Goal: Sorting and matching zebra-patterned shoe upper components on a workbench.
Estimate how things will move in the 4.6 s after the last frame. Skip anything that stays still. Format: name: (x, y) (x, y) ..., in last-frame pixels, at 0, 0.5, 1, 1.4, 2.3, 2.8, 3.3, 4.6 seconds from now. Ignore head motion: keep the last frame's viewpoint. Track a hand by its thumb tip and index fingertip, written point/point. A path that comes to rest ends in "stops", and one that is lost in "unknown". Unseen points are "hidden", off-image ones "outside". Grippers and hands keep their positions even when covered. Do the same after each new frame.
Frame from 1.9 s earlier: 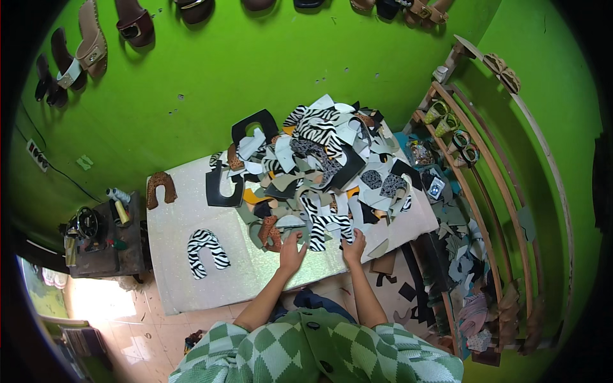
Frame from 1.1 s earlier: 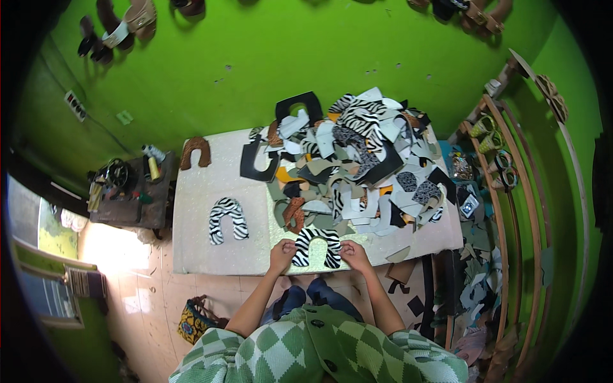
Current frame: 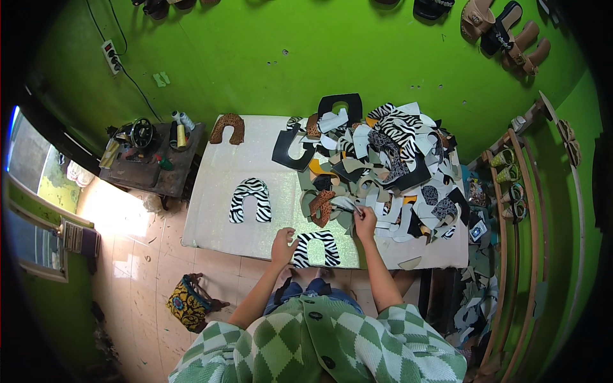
small curved zebra-print piece: (351, 206) (313, 229) stops
left hand: (299, 242)/(294, 231) (301, 238)/(300, 228) (304, 235)/(302, 229) stops
right hand: (356, 214)/(360, 210) (318, 234)/(318, 229) (318, 230)/(319, 221) (326, 230)/(328, 228) (330, 227)/(331, 227) (328, 228)/(336, 224) (329, 228)/(339, 223) (329, 235)/(329, 232)

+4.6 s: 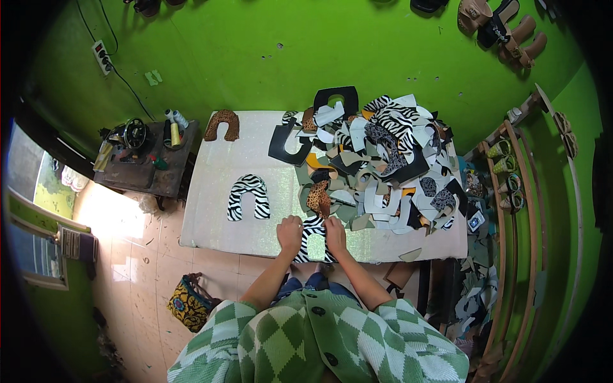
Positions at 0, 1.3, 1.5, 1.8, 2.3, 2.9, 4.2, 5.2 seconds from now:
zebra-print U-shaped upper: (314, 237) (314, 232) (318, 232) (318, 231) (313, 234) (280, 211) (254, 194) (254, 189)
small curved zebra-print piece: (313, 222) (314, 224) (314, 223) (315, 223) (311, 225) (283, 202) (261, 187) hidden
left hand: (302, 227)/(300, 225) (305, 246)/(308, 230) (305, 245)/(307, 229) (303, 247)/(303, 231) (301, 249)/(291, 237) (266, 221)/(264, 218) (241, 205)/(242, 193) (293, 141)/(298, 133)
right hand: (328, 229)/(327, 226) (324, 240)/(315, 229) (337, 240)/(327, 229) (341, 241)/(333, 228) (325, 251)/(335, 231) (304, 221)/(306, 217) (279, 205)/(280, 197) (320, 163)/(315, 157)

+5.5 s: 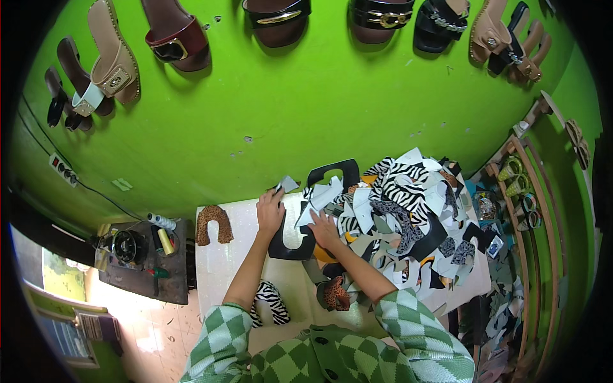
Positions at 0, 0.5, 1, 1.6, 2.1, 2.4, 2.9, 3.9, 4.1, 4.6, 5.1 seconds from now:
zebra-print U-shaped upper: (286, 186) (261, 203) (281, 230) (281, 246) (310, 282) (315, 302) (316, 305) (322, 317) (322, 323) (326, 323) (327, 318)
small curved zebra-print piece: hidden (308, 196) (309, 197) (319, 222) (379, 223) (378, 248) (376, 254) (360, 276) (348, 288) (327, 312) (326, 310)
left hand: (279, 209)/(279, 193) (260, 213)/(257, 202) (275, 247)/(273, 241) (272, 254)/(269, 250) (305, 281)/(305, 275) (315, 296)/(319, 289) (312, 303)/(313, 293) (315, 308)/(317, 300) (315, 313)/(317, 309) (315, 313)/(314, 308) (313, 310)/(311, 306)
right hand: (308, 230)/(307, 227) (326, 218)/(321, 206) (330, 211)/(324, 187) (330, 219)/(324, 213) (390, 236)/(380, 225) (383, 260)/(379, 242) (383, 262)/(383, 255) (362, 283)/(364, 269) (350, 291)/(357, 273) (333, 311)/(340, 304) (338, 310)/(342, 305)

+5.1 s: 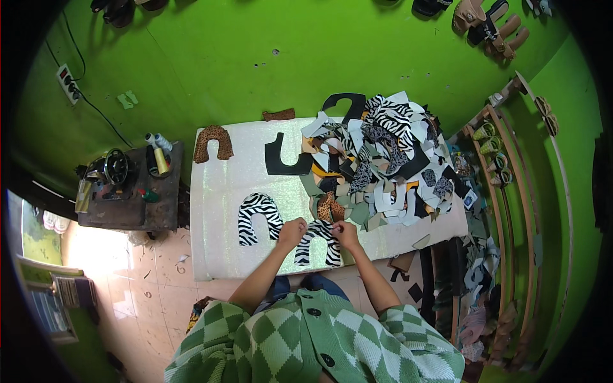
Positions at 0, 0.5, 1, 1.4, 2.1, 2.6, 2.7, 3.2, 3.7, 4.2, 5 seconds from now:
zebra-print U-shaped upper: (319, 240) (317, 240) (316, 241) (317, 240) (314, 238) (317, 237) (317, 236) (322, 238) (318, 238) (316, 243) (257, 218)
small curved zebra-print piece: (319, 228) (316, 227) (315, 229) (315, 228) (315, 228) (317, 229) (317, 228) (316, 228) (316, 229) (315, 232) (258, 206)
left hand: (306, 229)/(303, 227) (301, 230)/(300, 229) (299, 233)/(296, 232) (298, 230)/(296, 230) (300, 245)/(304, 235) (303, 249)/(304, 235) (302, 249)/(304, 235) (304, 248)/(304, 235) (306, 241)/(299, 228) (300, 238)/(297, 235) (244, 215)/(241, 213)
right hand: (329, 232)/(333, 228) (327, 231)/(333, 230) (325, 232)/(331, 231) (325, 232)/(331, 231) (324, 246)/(316, 233) (329, 247)/(319, 234) (331, 247)/(321, 234) (340, 247)/(331, 234) (327, 240)/(333, 230) (328, 238)/(328, 239) (273, 207)/(274, 206)

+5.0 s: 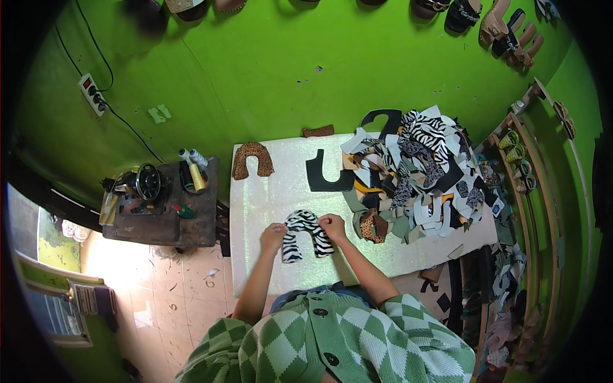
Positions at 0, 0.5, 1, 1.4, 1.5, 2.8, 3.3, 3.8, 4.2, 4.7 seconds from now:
zebra-print U-shaped upper: hidden hidden hidden hidden hidden (335, 132) (336, 155) (335, 170) (342, 176) (332, 183)
left hand: (288, 229)/(284, 228) (288, 229)/(284, 226) (297, 240)/(296, 228) (300, 230)/(295, 223) (309, 221)/(304, 213) (330, 141)/(331, 141) (333, 164)/(332, 161) (332, 181)/(330, 178) (336, 185)/(334, 182) (325, 198)/(323, 194)
right hand: (319, 222)/(320, 221) (320, 222)/(320, 218) (316, 234)/(311, 225) (329, 222)/(320, 212) (348, 202)/(341, 189) (395, 168)/(388, 168) (376, 163)/(368, 160) (399, 178)/(385, 168) (377, 155)/(370, 151) (365, 151)/(364, 146)

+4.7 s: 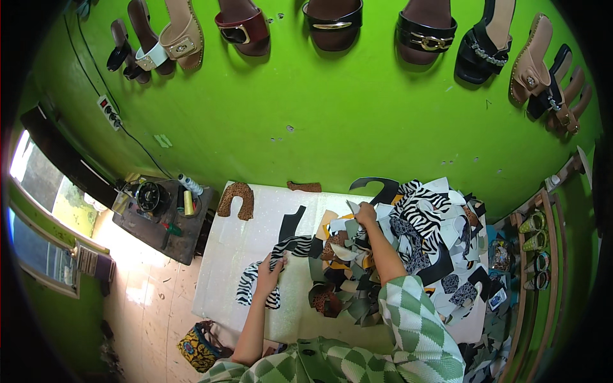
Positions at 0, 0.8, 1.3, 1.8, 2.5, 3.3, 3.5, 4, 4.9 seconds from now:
zebra-print U-shaped upper: (292, 248) (312, 294) (298, 321) (301, 320) (297, 323) (300, 321) (300, 320) (303, 321) (295, 317)
small curved zebra-print piece: (353, 207) (346, 295) (332, 313) (326, 302) (299, 307) stops
left hand: (280, 262)/(281, 257) (302, 299)/(305, 295) (288, 326)/(294, 323) (287, 323)/(290, 322) (280, 323)/(278, 312) (280, 324)/(285, 315) (280, 323)/(286, 314) (284, 323)/(286, 314) (287, 326)/(293, 314)
right hand: (355, 214)/(355, 207) (349, 294)/(344, 289) (332, 316)/(336, 306) (328, 311)/(328, 297) (301, 309)/(307, 301) (299, 309)/(308, 301) (299, 309)/(308, 301) (310, 314)/(315, 309) (304, 327)/(296, 315)

